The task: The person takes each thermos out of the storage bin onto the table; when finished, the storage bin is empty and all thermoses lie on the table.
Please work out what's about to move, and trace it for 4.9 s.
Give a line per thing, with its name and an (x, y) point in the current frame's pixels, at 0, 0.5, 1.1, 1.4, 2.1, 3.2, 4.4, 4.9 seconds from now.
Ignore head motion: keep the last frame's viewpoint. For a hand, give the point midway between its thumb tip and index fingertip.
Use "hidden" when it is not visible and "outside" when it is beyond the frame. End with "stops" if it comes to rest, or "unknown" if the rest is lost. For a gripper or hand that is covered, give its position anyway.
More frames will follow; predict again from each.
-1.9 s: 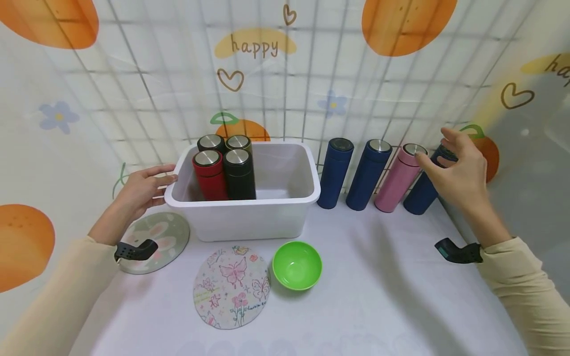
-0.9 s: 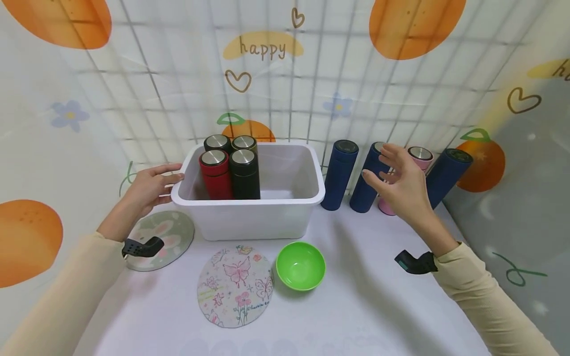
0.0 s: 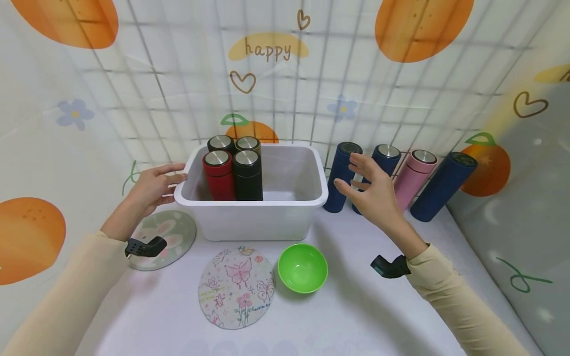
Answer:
right hand: (341, 168) (327, 171) (312, 172) (304, 174) (286, 173) (257, 166) (243, 166) (244, 168)

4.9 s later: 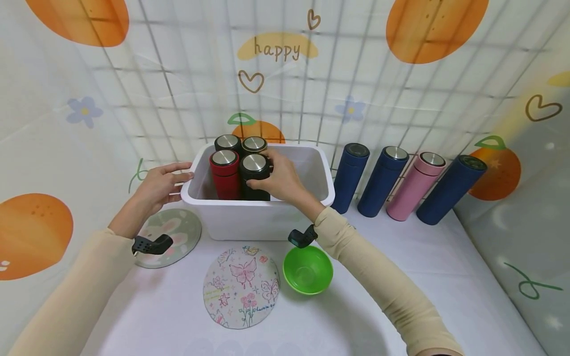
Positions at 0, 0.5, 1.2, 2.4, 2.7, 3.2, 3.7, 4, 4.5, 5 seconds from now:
black thermos with silver lid: (255, 181) (256, 181) (257, 181) (269, 179) (274, 177) (285, 171) (300, 162) (313, 153) (338, 143) (360, 141)
right hand: (251, 168) (251, 170) (251, 169) (264, 165) (269, 162) (284, 154) (302, 143) (320, 135) (348, 126) (375, 127)

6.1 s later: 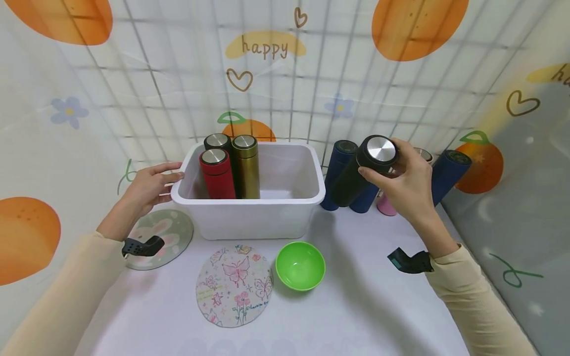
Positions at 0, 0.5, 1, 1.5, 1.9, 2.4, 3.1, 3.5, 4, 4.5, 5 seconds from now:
black thermos with silver lid: (360, 173) (348, 189) (342, 196) (340, 194) (340, 195) stops
right hand: (369, 156) (354, 169) (345, 175) (344, 169) (345, 171) (352, 165) (334, 155) (308, 158) (284, 156) (256, 161) (238, 163)

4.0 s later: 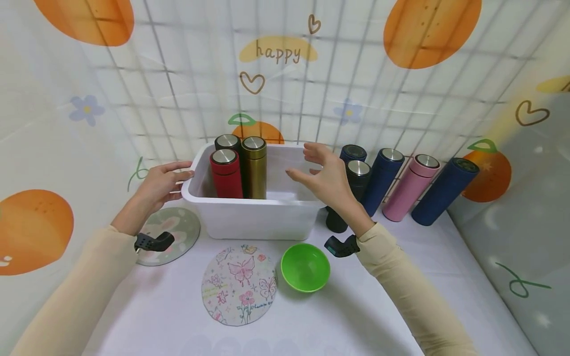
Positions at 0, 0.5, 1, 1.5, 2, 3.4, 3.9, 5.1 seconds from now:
red thermos: (227, 177) (227, 177) (227, 177) (227, 177) (227, 177) (225, 181) (230, 178) (238, 164)
right hand: (294, 158) (266, 162) (248, 163) (237, 164) (228, 163) (218, 171) (223, 167) (238, 147)

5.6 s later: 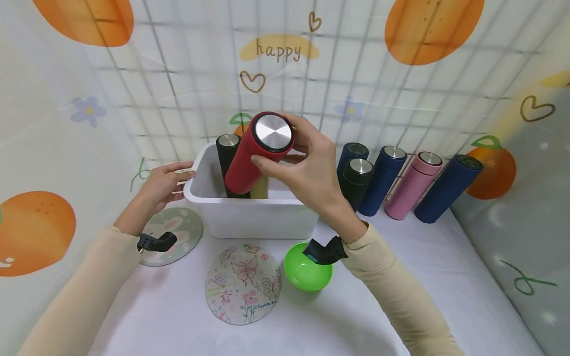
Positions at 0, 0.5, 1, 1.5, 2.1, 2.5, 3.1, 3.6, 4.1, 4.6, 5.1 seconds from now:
red thermos: (256, 154) (286, 150) (318, 147) (357, 156) (413, 178) (424, 189) (422, 195) (418, 193) (408, 195) (397, 199) (394, 199)
right hand: (262, 138) (300, 134) (335, 132) (375, 142) (421, 164) (430, 174) (428, 176) (423, 173) (411, 174) (397, 177) (396, 175)

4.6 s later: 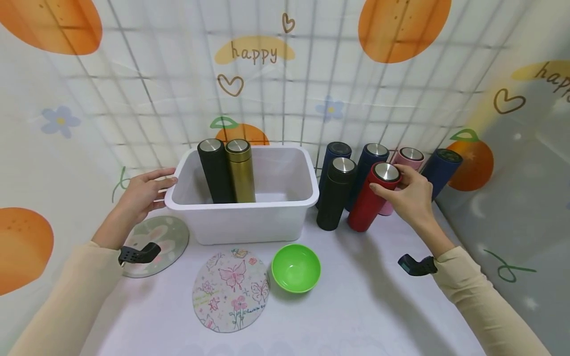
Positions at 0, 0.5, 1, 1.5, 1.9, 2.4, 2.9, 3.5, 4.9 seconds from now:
right hand: (379, 174) (378, 172) (378, 172) (385, 161) (382, 152) (351, 152) (329, 147) (309, 141) (280, 129)

